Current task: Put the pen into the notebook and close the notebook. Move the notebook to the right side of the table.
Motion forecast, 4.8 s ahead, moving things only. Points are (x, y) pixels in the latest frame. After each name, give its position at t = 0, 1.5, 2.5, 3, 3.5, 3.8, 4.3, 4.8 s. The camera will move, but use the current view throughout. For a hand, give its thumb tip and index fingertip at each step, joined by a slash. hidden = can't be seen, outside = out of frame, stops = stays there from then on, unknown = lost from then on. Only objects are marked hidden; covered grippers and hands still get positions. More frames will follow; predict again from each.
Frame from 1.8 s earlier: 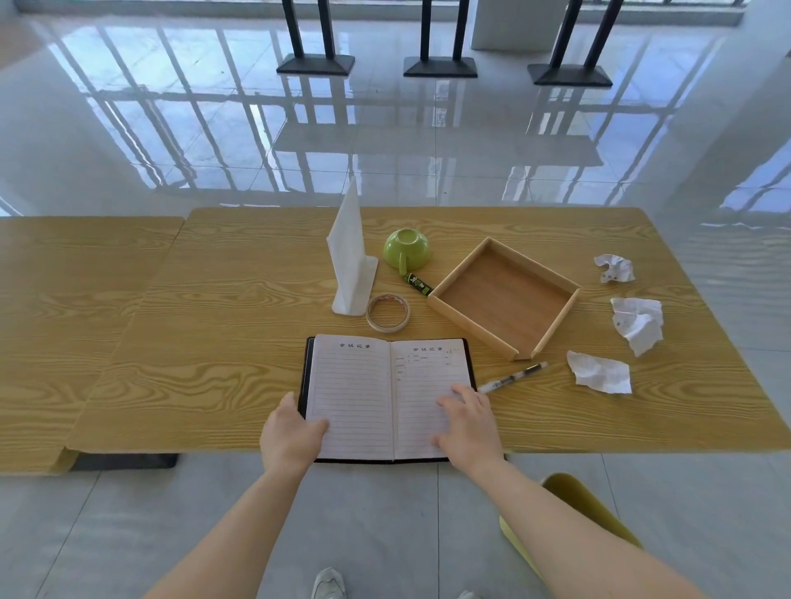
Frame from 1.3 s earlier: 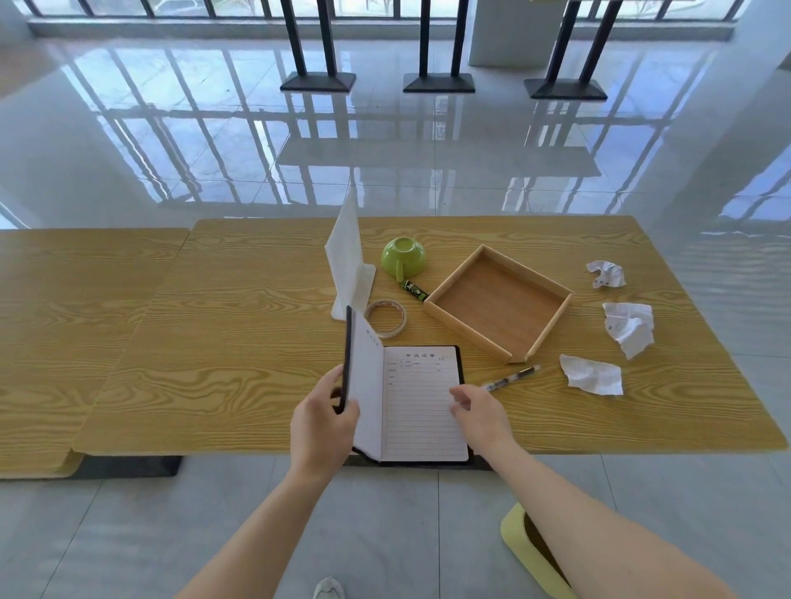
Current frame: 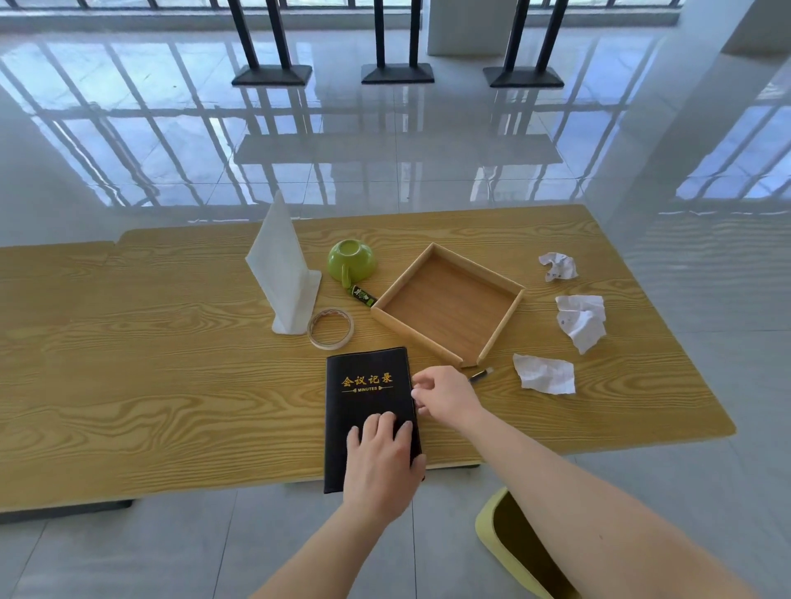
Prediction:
black notebook: (370, 417) (361, 414) (324, 417) (350, 414) (357, 411) stops
pen: (477, 374) (443, 409) (338, 405) hidden hidden hidden hidden hidden
left hand: (421, 451)/(408, 425) (369, 409)/(372, 412) (274, 413)/(292, 383) (332, 412)/(335, 379) (402, 427)/(389, 402) (387, 439)/(387, 411) (356, 428)/(328, 393) (356, 425)/(327, 389)
right hand: (416, 390)/(413, 378) (447, 399)/(447, 410) (339, 403)/(330, 394) (393, 396)/(390, 388) (420, 383)/(412, 391) (395, 397)/(410, 388) (394, 402)/(409, 393) (395, 404)/(398, 408)

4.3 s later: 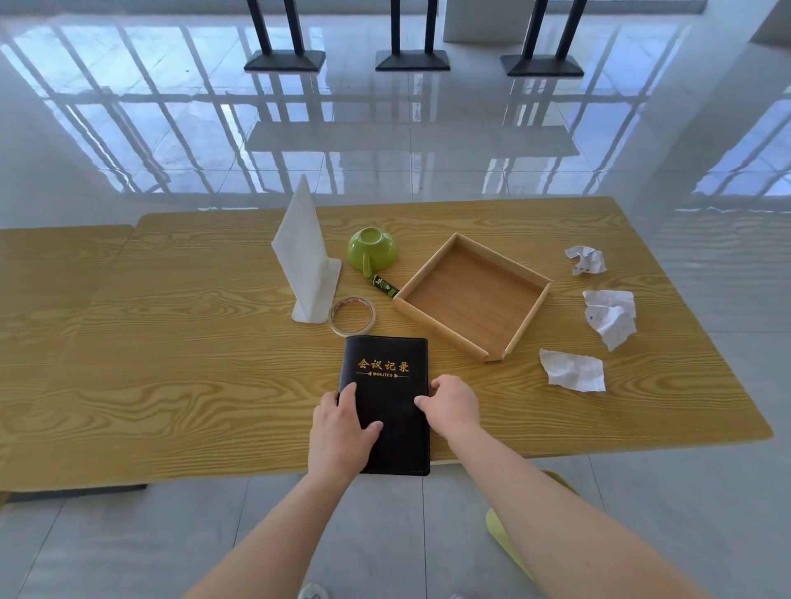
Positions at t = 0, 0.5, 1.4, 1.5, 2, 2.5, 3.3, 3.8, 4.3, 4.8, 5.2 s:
black notebook: (383, 404) (384, 404) (453, 374) (469, 369) (526, 322) (615, 297) (647, 317) (609, 292) (596, 288) (597, 282) (604, 272)
left hand: (379, 419)/(351, 382) (379, 416)/(350, 378) (458, 391)/(429, 353) (478, 385)/(448, 344) (527, 313)/(505, 277) (616, 283)/(607, 246) (671, 296)/(659, 282) (641, 286)/(630, 265) (635, 299)/(626, 271) (636, 290)/(626, 262) (612, 258)/(603, 230)
right hand: (418, 394)/(432, 385) (419, 396)/(421, 400) (505, 368)/(508, 359) (524, 362)/(525, 355) (580, 310)/(578, 304) (676, 278)/(670, 276) (706, 295)/(698, 294) (667, 266)/(668, 262) (639, 270)/(649, 256) (640, 265)/(650, 251) (635, 251)/(647, 230)

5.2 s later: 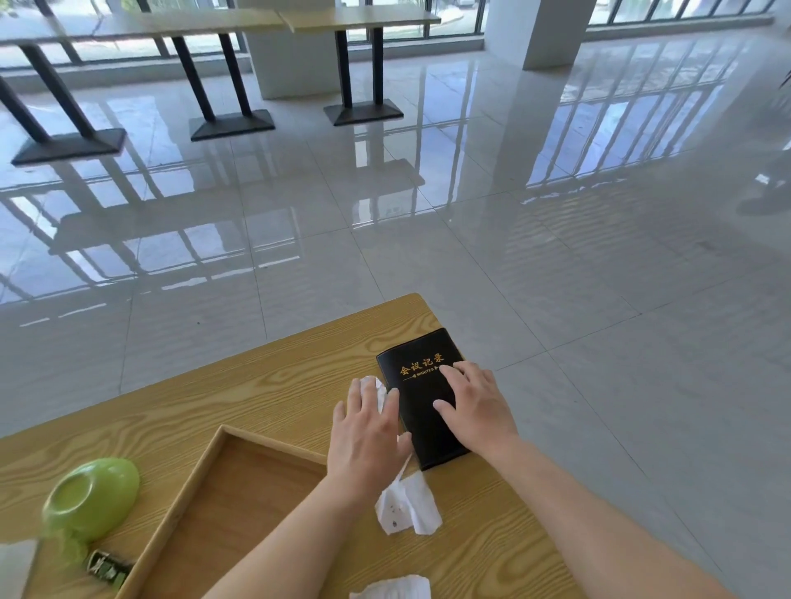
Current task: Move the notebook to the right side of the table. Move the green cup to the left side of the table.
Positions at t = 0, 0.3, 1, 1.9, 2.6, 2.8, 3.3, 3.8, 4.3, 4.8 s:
green cup: (90, 499) (90, 499) (90, 499) (90, 499) (90, 499) (88, 502) (56, 516) outside outside outside
left hand: (408, 428)/(393, 387) (333, 451)/(310, 399) outside outside outside outside outside outside outside outside
right hand: (436, 399)/(444, 364) (370, 420)/(376, 379) (113, 565)/(115, 503) outside (66, 570)/(82, 521) (47, 528)/(77, 457) outside/(51, 473) outside outside outside

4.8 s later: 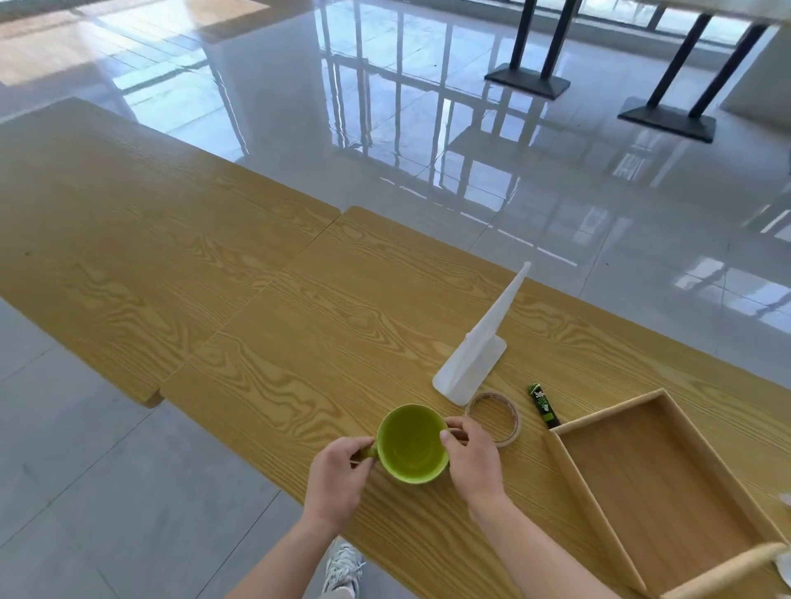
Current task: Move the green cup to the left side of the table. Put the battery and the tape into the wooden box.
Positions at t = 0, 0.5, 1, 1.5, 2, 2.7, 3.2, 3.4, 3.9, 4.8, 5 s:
green cup: (413, 443) (343, 395) (281, 353) (243, 337) (241, 336) (234, 329) stops
shallow wooden box: (665, 494) (665, 494) (665, 494) (665, 494) (665, 494) (665, 494) (665, 494) (665, 494) (656, 487) (606, 490) (587, 478)
black and green battery: (543, 405) (543, 405) (543, 405) (543, 405) (543, 405) (543, 405) (543, 405) (543, 405) (543, 405) (539, 399) (529, 393)
left hand: (374, 460)/(379, 439) (301, 410)/(310, 394) (241, 373)/(243, 358) (214, 364)/(210, 352) (214, 363)/(211, 351) (217, 364)/(207, 339) (310, 372)/(313, 344) (354, 379)/(360, 351) (490, 315)/(482, 293) (480, 337)/(498, 325) (468, 338)/(482, 321)
right hand: (444, 430)/(441, 420) (374, 380)/(365, 373) (305, 333)/(298, 328) (261, 312)/(258, 308) (260, 310)/(256, 308) (280, 317)/(283, 310) (369, 372)/(370, 362) (420, 393)/(421, 384) (573, 426)/(598, 444) (512, 454)/(529, 459) (498, 449)/(512, 452)

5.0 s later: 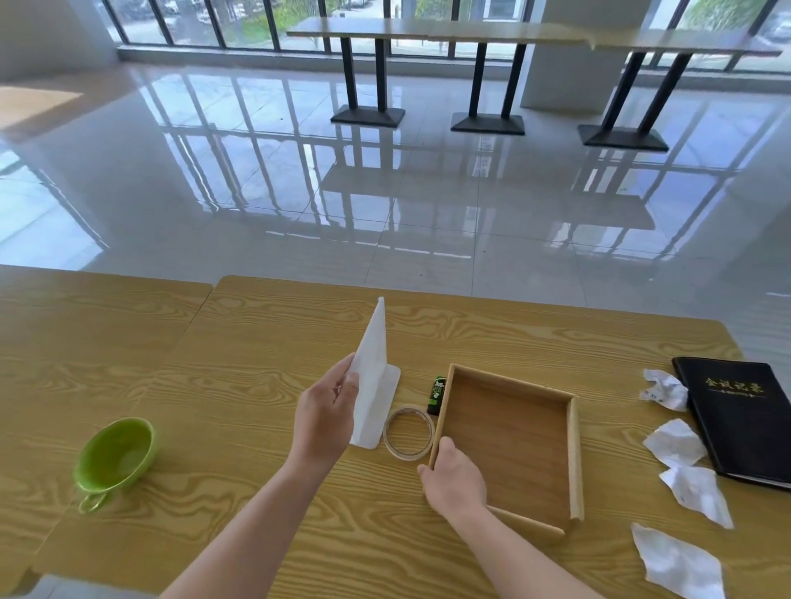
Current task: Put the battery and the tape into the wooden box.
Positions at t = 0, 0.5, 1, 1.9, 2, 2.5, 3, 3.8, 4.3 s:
white sign stand: (372, 377) (334, 366) (276, 335) (244, 311) (244, 311) (238, 311) (243, 313) (215, 298) (202, 292)
shallow wooden box: (507, 448) (463, 419) (405, 389) (378, 359) (380, 359) (380, 366) stops
roll of tape: (409, 432) (370, 420) (315, 389) (284, 366) stops
black and green battery: (436, 395) (394, 381) (341, 356) (308, 334) stops
left hand: (351, 373)/(359, 352) (305, 361)/(317, 342) (233, 323)/(248, 307) (197, 294)/(210, 281) (197, 295)/(210, 282) (184, 302)/(193, 289) (184, 306)/(190, 290) (157, 291)/(158, 279) (144, 282)/(144, 271)
right hand: (423, 459)/(436, 456) (387, 444)/(395, 439) (329, 408)/(337, 404) (297, 381)/(305, 376) (294, 381)/(307, 374) (270, 310)/(286, 299) (229, 255)/(244, 246) (198, 244)/(207, 230) (187, 239)/(196, 224)

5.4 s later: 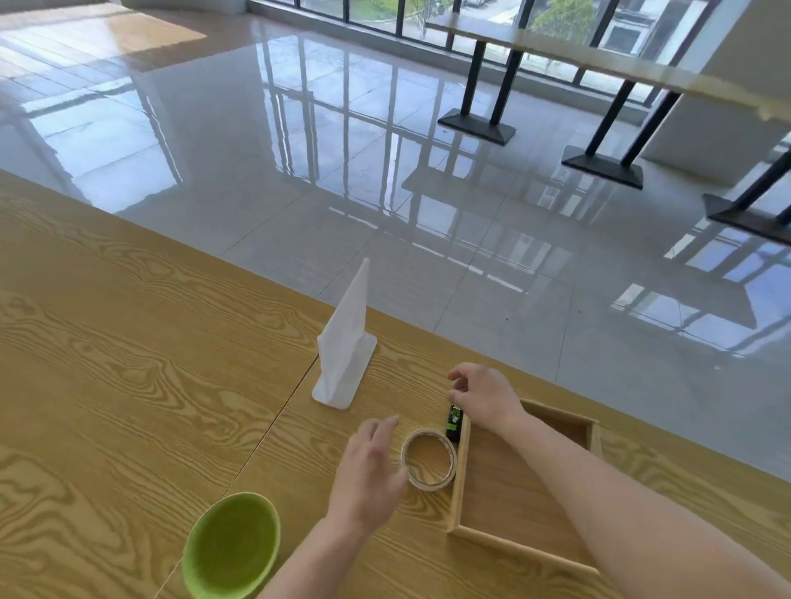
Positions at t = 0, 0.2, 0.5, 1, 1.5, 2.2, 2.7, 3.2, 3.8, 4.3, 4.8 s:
roll of tape: (428, 459) (431, 459) (432, 461) (407, 457) (399, 447) (439, 457) (509, 457) (528, 454) (522, 442) (515, 429) (516, 430)
black and green battery: (455, 421) (452, 422) (449, 425) (451, 423) (452, 420) (486, 434) (503, 424) (493, 432) (485, 419) stops
left hand: (409, 462)/(396, 410) (440, 485)/(424, 407) (438, 488)/(430, 414) (424, 484)/(400, 427) (419, 478)/(386, 414) (465, 484)/(422, 415) (526, 492)/(499, 414) (489, 466)/(490, 440) (487, 446)/(486, 425) (488, 445)/(487, 416) (471, 473)/(456, 430)
right hand: (448, 393)/(448, 376) (455, 413)/(449, 404) (456, 423)/(452, 401) (450, 430)/(440, 406) (445, 434)/(457, 410) (481, 454)/(477, 414) (520, 455)/(519, 441) (548, 454)/(554, 440) (518, 465)/(544, 423) (510, 454)/(532, 415) (594, 483)/(605, 466)

